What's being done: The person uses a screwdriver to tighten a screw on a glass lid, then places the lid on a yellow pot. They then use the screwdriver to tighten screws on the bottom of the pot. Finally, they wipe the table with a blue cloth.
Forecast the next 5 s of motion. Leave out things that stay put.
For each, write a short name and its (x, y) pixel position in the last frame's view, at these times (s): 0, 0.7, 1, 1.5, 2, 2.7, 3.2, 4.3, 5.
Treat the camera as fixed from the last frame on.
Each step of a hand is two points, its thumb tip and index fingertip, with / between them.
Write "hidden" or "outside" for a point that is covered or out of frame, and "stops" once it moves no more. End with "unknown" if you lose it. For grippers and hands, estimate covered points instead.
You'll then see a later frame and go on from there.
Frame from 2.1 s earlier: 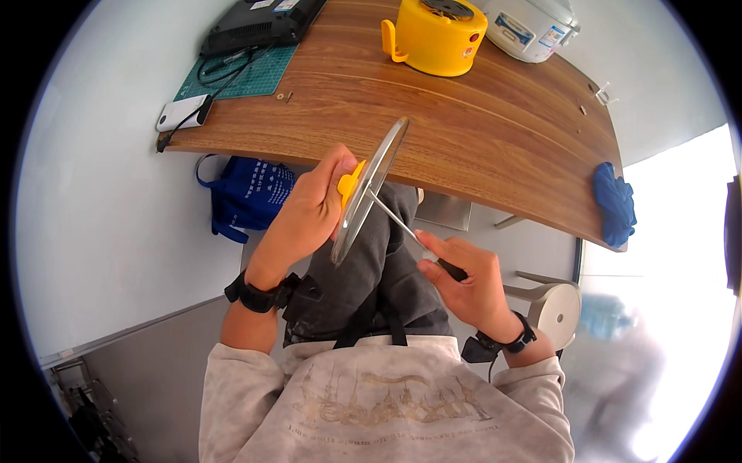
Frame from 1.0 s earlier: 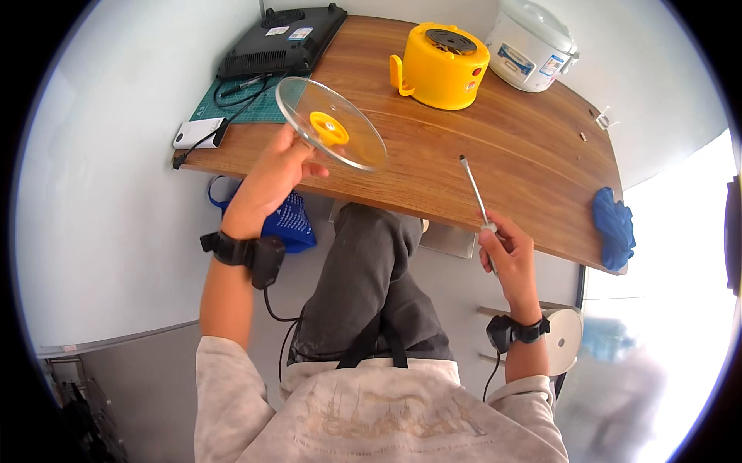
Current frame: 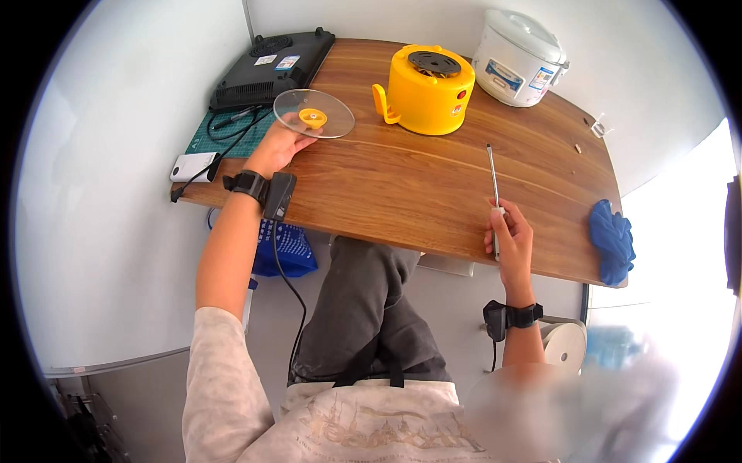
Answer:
yellow electric pot: (429, 89) (429, 89) (429, 89) (429, 89) (432, 91) (455, 135) (450, 187) stops
left hand: (309, 117)/(311, 112) (262, 123)/(258, 114) (266, 132)/(263, 125) (380, 55)/(375, 52) (440, 76)/(433, 61) (465, 128)/(451, 101) (455, 195)/(464, 152) (321, 170)/(320, 162) (290, 170)/(287, 162)

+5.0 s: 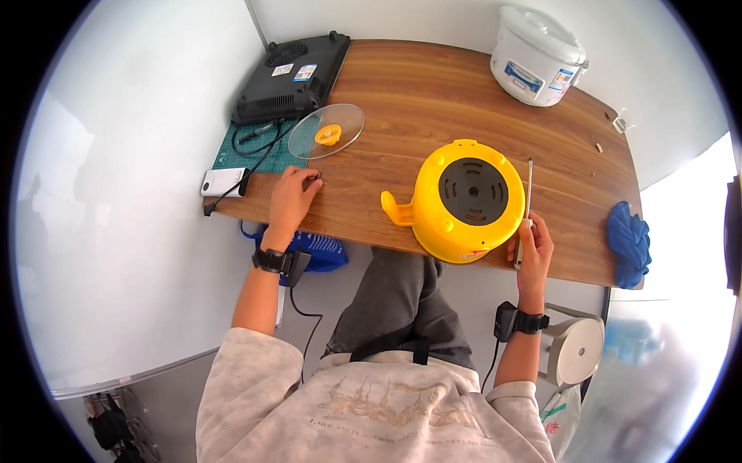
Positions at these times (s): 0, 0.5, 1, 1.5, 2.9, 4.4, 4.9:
small metal screw: (315, 177) (348, 176) (397, 177) (469, 181) (483, 196) (476, 185) (475, 190)
left hand: (317, 183)/(314, 175) (313, 182)/(311, 177) (336, 182)/(337, 175) (449, 177)/(449, 170) (467, 191)/(471, 186) (461, 179)/(462, 172) (459, 187)/(465, 179)

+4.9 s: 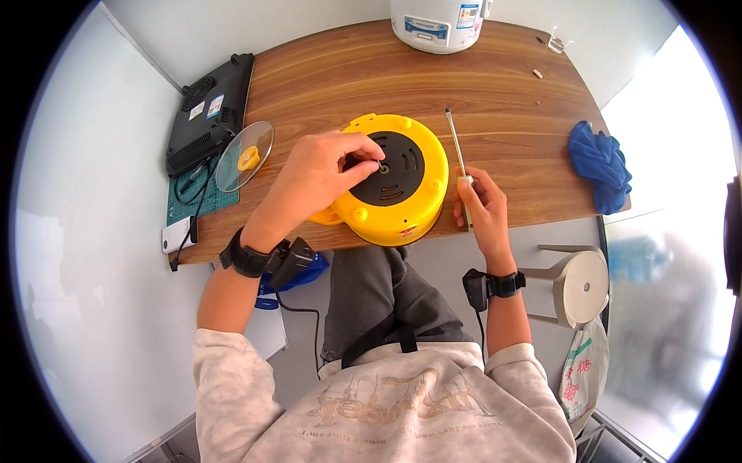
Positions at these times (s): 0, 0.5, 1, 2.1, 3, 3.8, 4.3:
gray-handled screwdriver: (463, 171) (463, 172) (463, 172) hidden (464, 170) (466, 165) (519, 122)
left hand: (370, 168)/(376, 156) (375, 168)/(378, 161) (372, 170)/(384, 158) (377, 170)/(377, 163) (374, 172)/(377, 159) (351, 179)/(356, 166) (363, 190)/(357, 165)

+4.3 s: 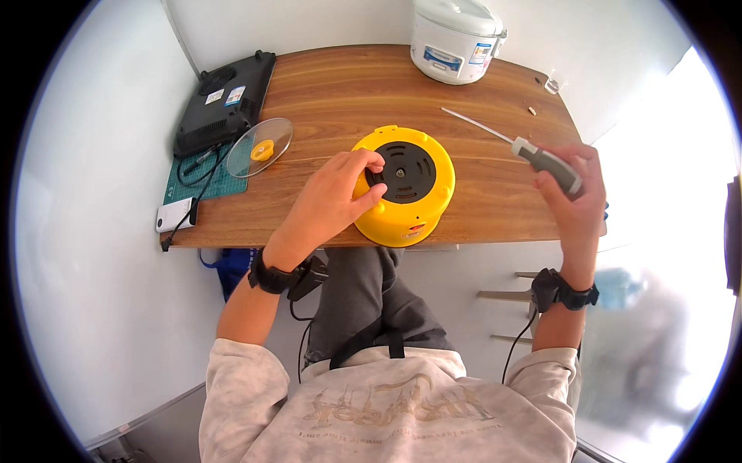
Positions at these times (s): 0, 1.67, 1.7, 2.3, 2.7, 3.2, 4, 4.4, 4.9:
gray-handled screwdriver: (518, 146) (439, 120) (439, 120) (436, 123) (436, 123) (441, 120) (438, 124) (434, 121) (425, 119)
left hand: (379, 189)/(377, 167) (388, 191)/(392, 177) (388, 191)/(392, 177) (389, 191)/(395, 180) stops
right hand: (544, 173)/(551, 147) (444, 99)/(453, 70) (444, 99)/(452, 70) (443, 103)/(447, 72) (444, 103)/(447, 73) (452, 102)/(454, 69) (453, 113)/(446, 77) (442, 104)/(445, 74) (428, 107)/(433, 61)

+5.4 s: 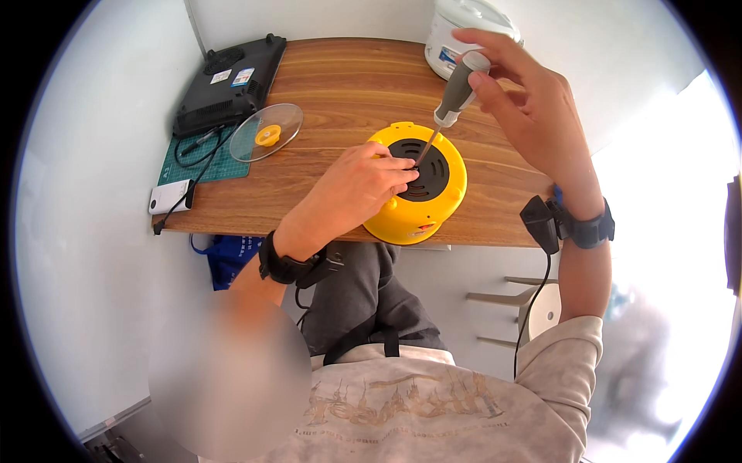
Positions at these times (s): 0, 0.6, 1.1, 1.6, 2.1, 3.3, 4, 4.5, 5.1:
gray-handled screwdriver: (448, 113) (445, 122) (450, 125) (451, 122) (447, 119) (479, 133) (469, 144) (486, 155) (482, 162)
left hand: (395, 188)/(411, 174) (400, 188)/(412, 176) (419, 148)/(422, 126) (461, 142)/(451, 110) (447, 139)/(445, 109) (408, 170)/(407, 167) (399, 167)/(405, 160) (403, 169)/(407, 162) (403, 175)/(407, 163)
right hand: (476, 78)/(459, 50) (436, 96)/(472, 74) (429, 95)/(478, 78) (435, 99)/(468, 87) (477, 103)/(457, 75) (494, 123)/(505, 83) (486, 140)/(492, 109) (518, 148)/(516, 138) (515, 158)/(510, 153)

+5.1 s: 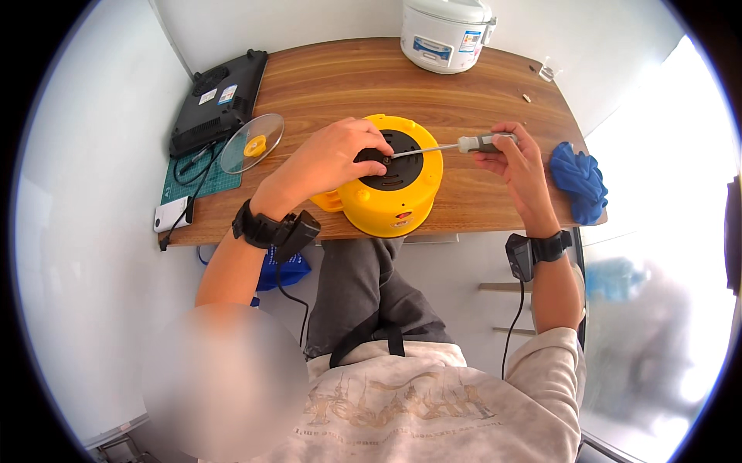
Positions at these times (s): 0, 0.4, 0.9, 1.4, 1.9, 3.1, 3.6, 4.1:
gray-handled screwdriver: (463, 145) (464, 146) (490, 141) (479, 132) (461, 125) (438, 110) (430, 109) (381, 113)
right hand: (497, 136)/(492, 132) (498, 139)/(495, 132) (528, 142)/(525, 131) (512, 130)/(518, 108) (487, 116)/(492, 94) (456, 93)/(457, 67) (442, 91)/(447, 68) (377, 81)/(356, 50)

